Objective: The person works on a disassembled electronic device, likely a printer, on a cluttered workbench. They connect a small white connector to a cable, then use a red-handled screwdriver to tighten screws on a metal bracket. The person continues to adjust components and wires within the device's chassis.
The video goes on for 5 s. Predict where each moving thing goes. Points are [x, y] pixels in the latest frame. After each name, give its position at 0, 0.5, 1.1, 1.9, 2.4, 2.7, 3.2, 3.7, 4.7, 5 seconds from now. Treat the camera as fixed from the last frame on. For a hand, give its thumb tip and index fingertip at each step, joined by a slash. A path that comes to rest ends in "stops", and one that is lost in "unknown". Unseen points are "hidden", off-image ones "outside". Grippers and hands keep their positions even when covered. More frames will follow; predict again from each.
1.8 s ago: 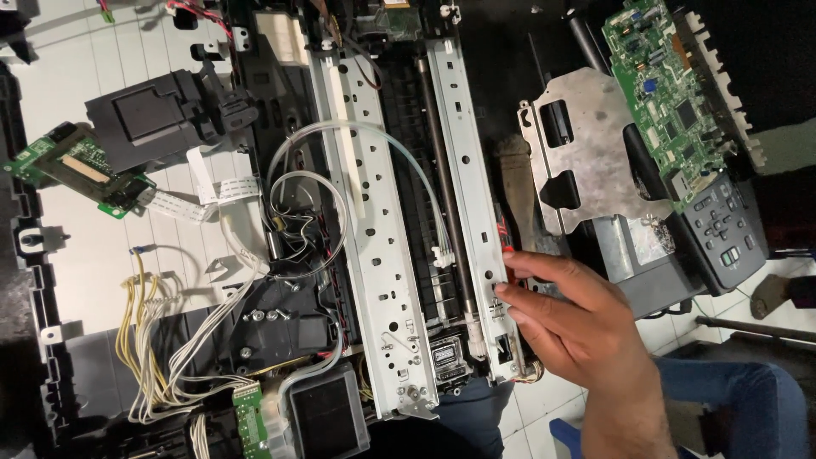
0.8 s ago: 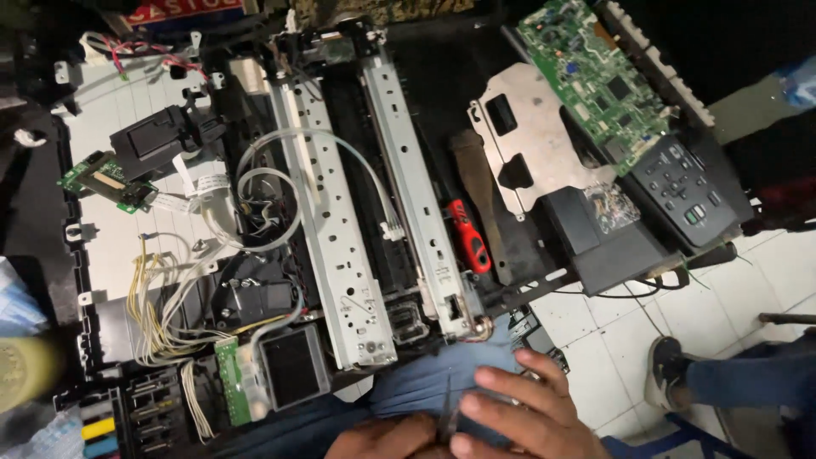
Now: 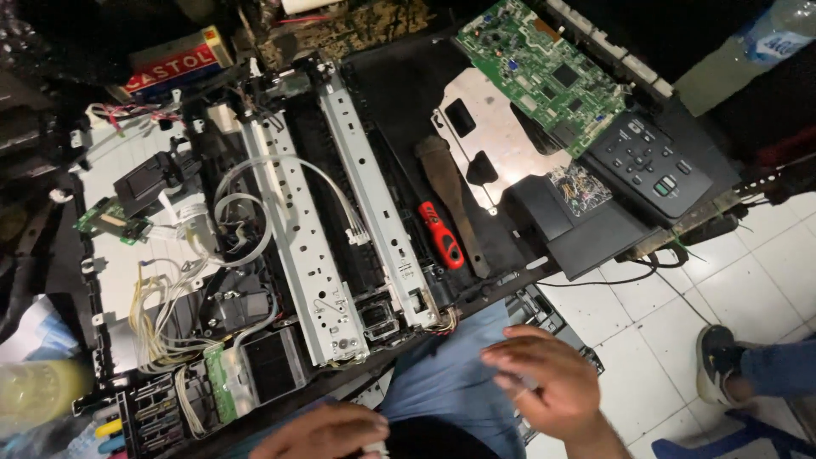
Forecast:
small white plastic clip: [374, 450] [422, 442] [415, 436] [408, 430] [407, 435] [409, 420] [403, 368] [421, 365] [423, 362] [419, 352]
metal tweezers: [520, 386] [534, 392] hidden hidden [457, 448] [458, 443] [513, 378] [484, 401] [506, 364] [508, 363]
left hand: [384, 441]/[397, 435] [429, 423]/[443, 418] [431, 423]/[434, 410] [416, 430]/[420, 410] [409, 439]/[423, 413] [411, 431]/[424, 397] [398, 373]/[406, 341] [420, 379]/[415, 351] [433, 381]/[416, 344] [426, 370]/[410, 338]
right hand: [494, 378]/[500, 364] [505, 391]/[500, 381] [445, 443]/[427, 422] [418, 451]/[409, 437] [416, 444]/[414, 428] [419, 444]/[413, 413] [471, 373]/[481, 350] [433, 379]/[437, 363] [467, 352]/[464, 333] [464, 352]/[467, 332]

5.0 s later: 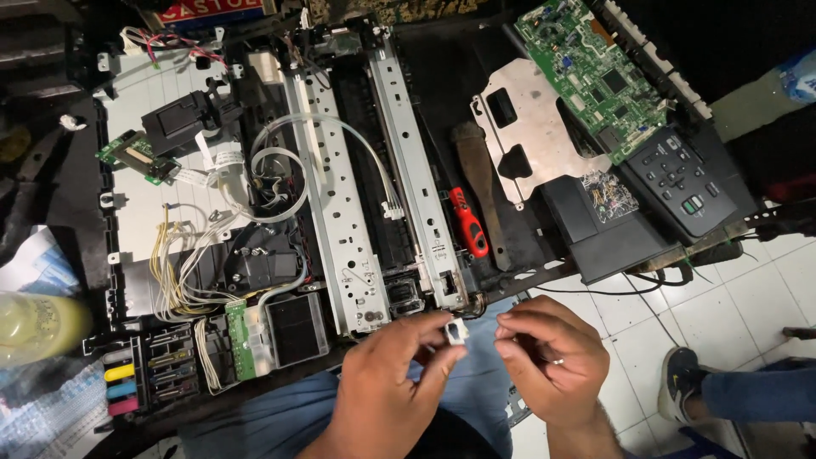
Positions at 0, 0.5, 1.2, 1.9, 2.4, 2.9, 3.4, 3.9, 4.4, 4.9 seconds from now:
small white plastic clip: [456, 331] [461, 329] [476, 352] [465, 353] [457, 377] [456, 385] [463, 298] [450, 282] [455, 286] [462, 288]
metal tweezers: [543, 353] [507, 367] [557, 337] [548, 375] [496, 398] [496, 386] [493, 297] [470, 279] [464, 281] [462, 279]
left hand: [462, 351]/[450, 317] [455, 344]/[459, 309] [491, 374]/[479, 340] [489, 379]/[476, 341] [464, 390]/[477, 360] [452, 396]/[474, 346] [446, 383]/[427, 294] [449, 376]/[429, 300] [475, 370]/[446, 295] [471, 359]/[445, 291]
right hand: [497, 338]/[504, 318] [475, 338]/[471, 334] [532, 341]/[498, 325] [496, 363]/[496, 344] [475, 377]/[468, 378] [464, 383]/[455, 372] [466, 305]/[460, 292] [457, 287]/[456, 276] [460, 286]/[455, 275] [456, 278]/[455, 273]

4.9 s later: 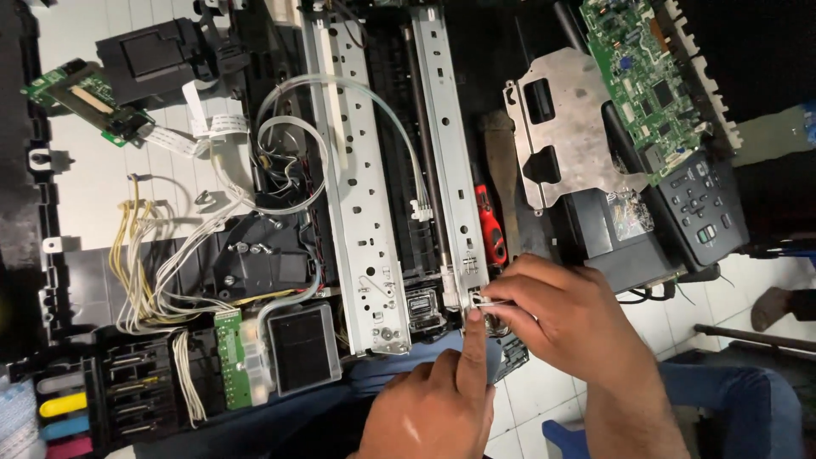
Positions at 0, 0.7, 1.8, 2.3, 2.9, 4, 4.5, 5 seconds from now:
metal tweezers: [498, 303] [489, 307] [502, 306] [489, 301] [589, 292] [516, 305] [510, 306] [506, 311]
left hand: [486, 381]/[474, 312] [471, 360]/[475, 316] [481, 386]/[485, 338] [481, 395]/[495, 346] [467, 402]/[468, 318] [500, 422]/[492, 373] unknown
right hand: [491, 301]/[491, 295] [492, 305]/[498, 305] [485, 316]/[486, 297] [485, 312]/[490, 299] [562, 296]/[560, 277] [491, 310]/[493, 283] [496, 298]/[491, 287] [494, 306]/[490, 295]

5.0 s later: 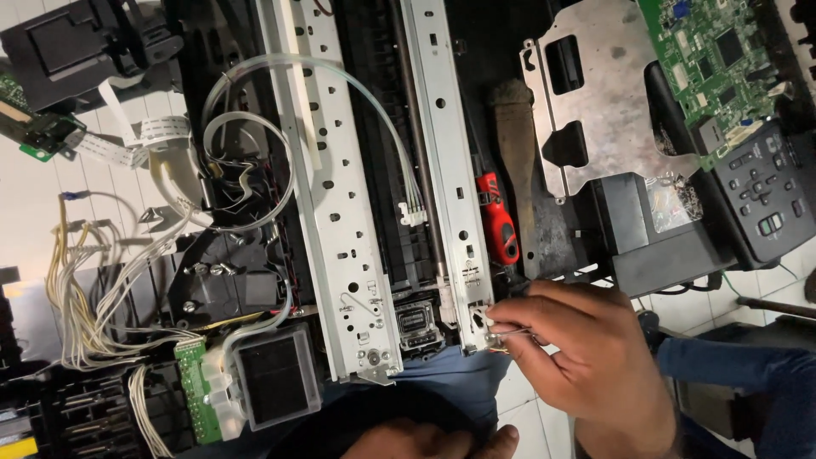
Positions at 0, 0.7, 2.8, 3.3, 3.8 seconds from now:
metal tweezers: [513, 333] [602, 320] [523, 335] [559, 312] [621, 257]
left hand: outside/[510, 435] [470, 444]/[494, 403] unknown
right hand: [499, 325]/[494, 313] [568, 326]/[568, 291] [492, 317]/[491, 305] [535, 321]/[533, 277] [632, 261]/[584, 256]

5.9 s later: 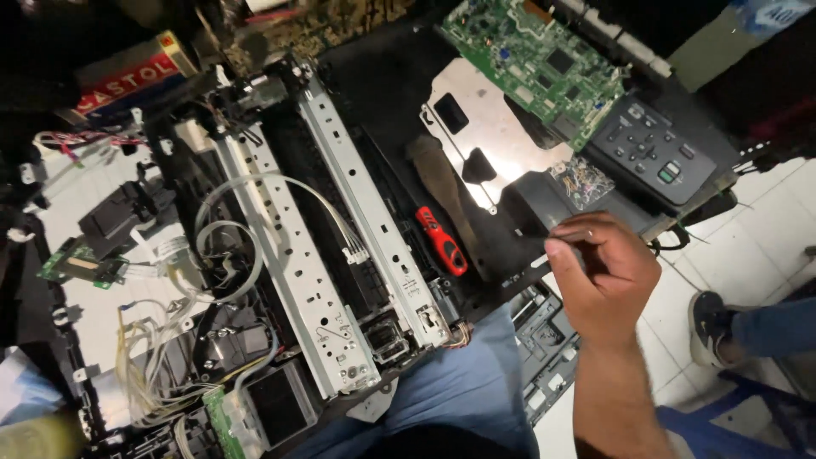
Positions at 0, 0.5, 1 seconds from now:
metal tweezers: [570, 235] [446, 407] outside
right hand: [552, 237]/[558, 241] [553, 393]/[527, 364] outside

